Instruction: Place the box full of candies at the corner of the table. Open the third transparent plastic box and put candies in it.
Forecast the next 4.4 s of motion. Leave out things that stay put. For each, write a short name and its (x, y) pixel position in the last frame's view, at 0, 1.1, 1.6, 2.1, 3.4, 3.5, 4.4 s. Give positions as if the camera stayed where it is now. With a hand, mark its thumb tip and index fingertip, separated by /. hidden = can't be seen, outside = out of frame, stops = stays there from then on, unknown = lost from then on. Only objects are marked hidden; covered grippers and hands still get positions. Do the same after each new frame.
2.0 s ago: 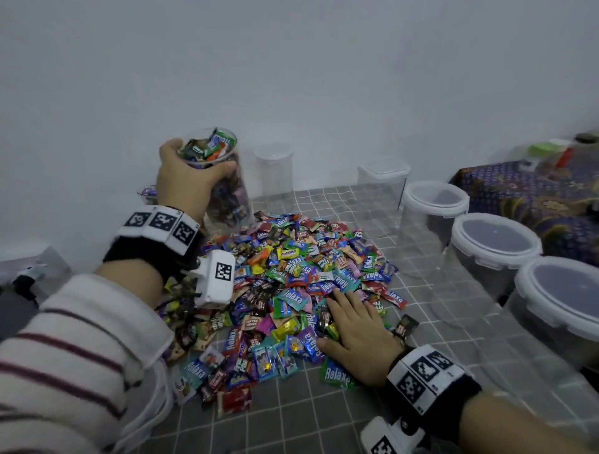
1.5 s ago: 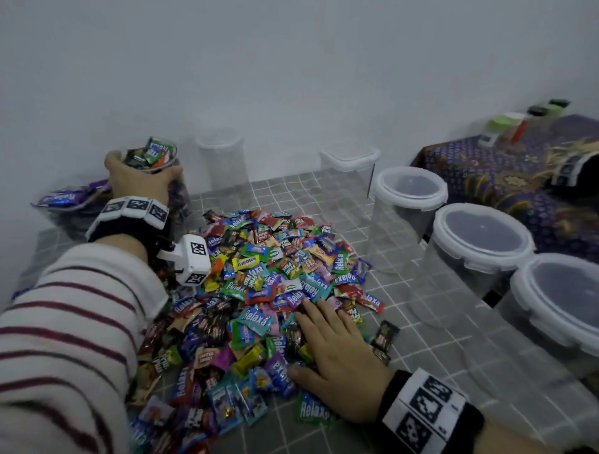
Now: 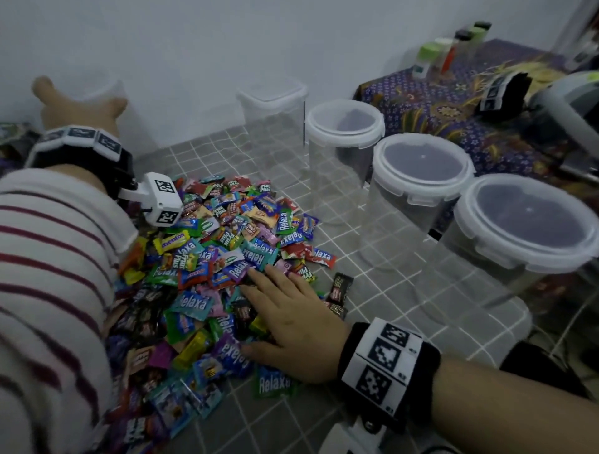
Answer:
round transparent plastic box: (112, 126) outside outside outside outside outside outside
round white plastic lid: (94, 90) (133, 396) outside (173, 390) (154, 405) (158, 413) outside
left hand: (116, 93)/(53, 88) outside/(73, 363) outside/(2, 421) outside outside outside/(37, 444) outside
right hand: (237, 344)/(237, 278) (236, 342)/(235, 279) (224, 299)/(227, 290) (144, 352)/(198, 361) (122, 440)/(192, 373) outside/(166, 364) outside/(160, 385)

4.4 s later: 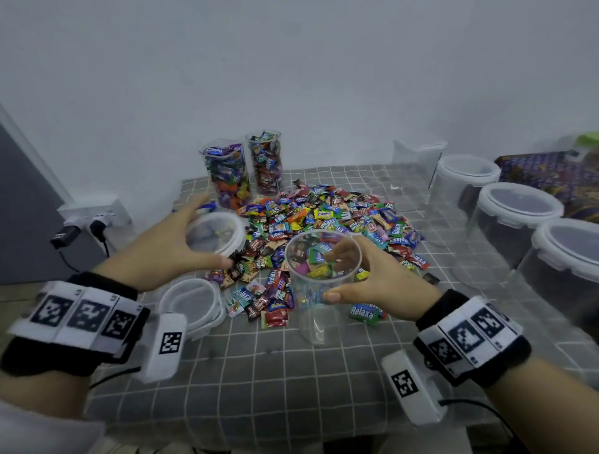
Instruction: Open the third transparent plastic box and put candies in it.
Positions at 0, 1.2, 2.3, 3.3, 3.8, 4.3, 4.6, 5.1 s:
handful of wrapped candies: hidden hidden (335, 215) (321, 190) (317, 312) stops
handful of wrapped candies: hidden hidden (302, 227) (290, 198) (293, 200) (324, 231) (324, 247) hidden
left hand: (236, 271)/(217, 192) (289, 253)/(275, 199) (294, 236)/(301, 235) (296, 205)/(301, 188) (301, 207)/(307, 189) (338, 239)/(346, 227) (335, 255)/(350, 234) (257, 200)/(262, 186)
right hand: (324, 298)/(327, 249) (326, 251)/(336, 205) (332, 233)/(339, 231) (314, 223)/(303, 216) (307, 234)/(302, 218) (316, 291)/(316, 234) (318, 292)/(318, 232) (328, 293)/(332, 235)

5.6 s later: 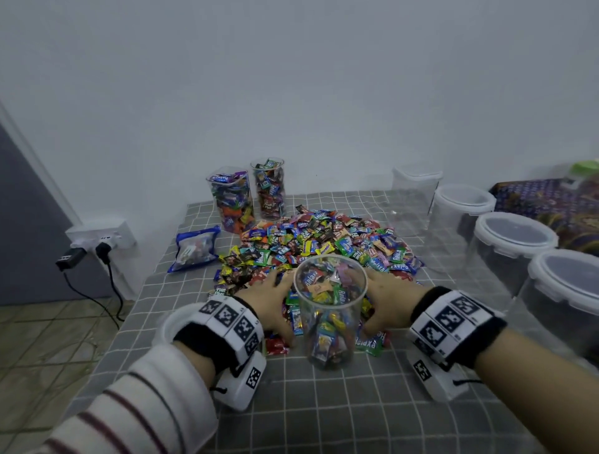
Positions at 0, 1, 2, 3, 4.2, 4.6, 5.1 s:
handful of wrapped candies: hidden hidden (360, 224) (315, 277) (327, 332) hidden hidden
handful of wrapped candies: hidden hidden (290, 239) (286, 248) (340, 269) (329, 274) (328, 325)
left hand: (295, 347)/(298, 271) (295, 283)/(291, 292) (293, 240)/(291, 232) (292, 249)/(293, 244) (350, 274)/(360, 259) (360, 274)/(364, 260) (295, 258)/(299, 240)
right hand: (355, 337)/(339, 270) (342, 280)/(338, 282) (362, 229)/(360, 233) (324, 274)/(317, 285) (333, 311)/(330, 264) (332, 307)/(330, 256) (387, 303)/(393, 263)

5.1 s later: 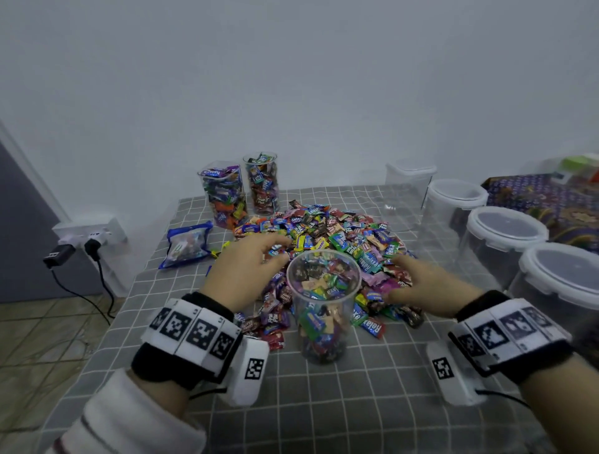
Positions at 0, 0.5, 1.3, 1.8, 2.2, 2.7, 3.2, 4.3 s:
handful of wrapped candies: hidden hidden hidden (370, 263) (368, 216) (327, 259) (321, 312) hidden
handful of wrapped candies: hidden hidden hidden (275, 273) (272, 246) (276, 236) (286, 220) (323, 290)
left hand: (289, 253)/(292, 236) (269, 343)/(286, 271) (282, 287)/(285, 291) (280, 273)/(281, 262) (278, 245)/(277, 230) (286, 238)/(284, 224) (296, 223)/(299, 211) (318, 228)/(328, 222)
right hand: (380, 298)/(387, 258) (369, 335)/(359, 271) (359, 292)/(352, 291) (364, 273)/(354, 265) (361, 225)/(353, 220) (328, 260)/(313, 256) (319, 283)/(324, 234) (331, 327)/(325, 262)

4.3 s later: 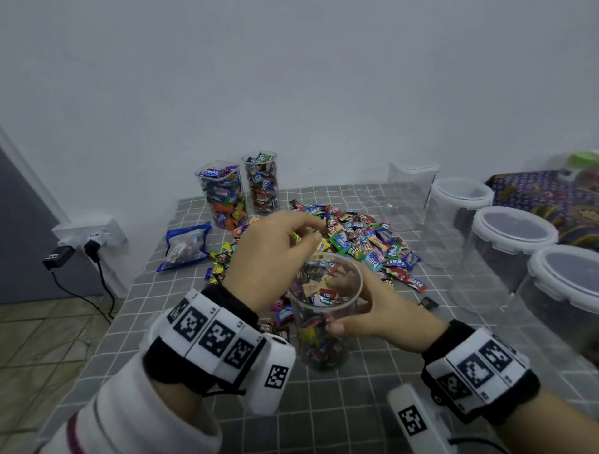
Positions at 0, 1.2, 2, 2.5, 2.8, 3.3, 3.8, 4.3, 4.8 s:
handful of wrapped candies: hidden hidden (347, 252) (363, 225) (356, 220) (325, 278) (320, 299) hidden hidden
handful of wrapped candies: hidden hidden (289, 249) (278, 225) (279, 225) (277, 225) (310, 237) (321, 292) hidden
left hand: (318, 231)/(327, 225) (310, 287)/(308, 262) (292, 255)/(282, 266) (295, 230)/(284, 241) (299, 228)/(297, 232) (298, 229)/(302, 226) (328, 245)/(332, 235) (325, 239)/(336, 216) (272, 311)/(270, 309)
right hand: (331, 334)/(325, 266) (327, 289)/(323, 255) (344, 256)/(338, 256) (354, 229)/(346, 226) (345, 231)/(334, 224) (320, 268)/(304, 260) (316, 322)/(331, 235) (324, 318)/(331, 253) (368, 322)/(372, 285)

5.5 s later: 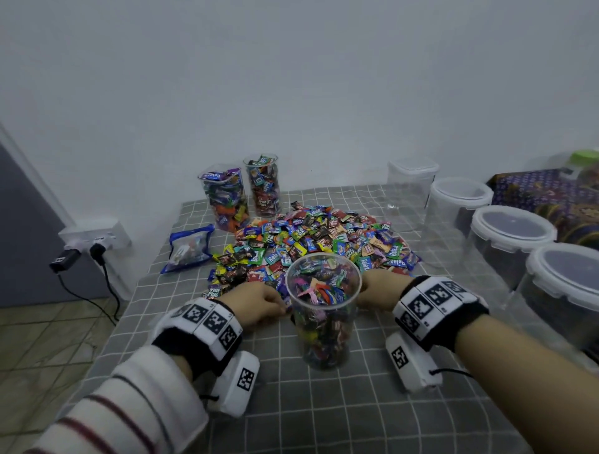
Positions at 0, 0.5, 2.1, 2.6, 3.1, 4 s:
left hand: (283, 309)/(285, 315) (249, 323)/(251, 325) (247, 323)/(244, 326) (214, 275)/(213, 280) (250, 283)/(242, 271) (303, 290)/(305, 248)
right hand: (351, 299)/(353, 298) (407, 302)/(407, 291) (363, 319)/(365, 325) (377, 264)/(382, 261) (371, 265)/(377, 257) (334, 295)/(327, 251)

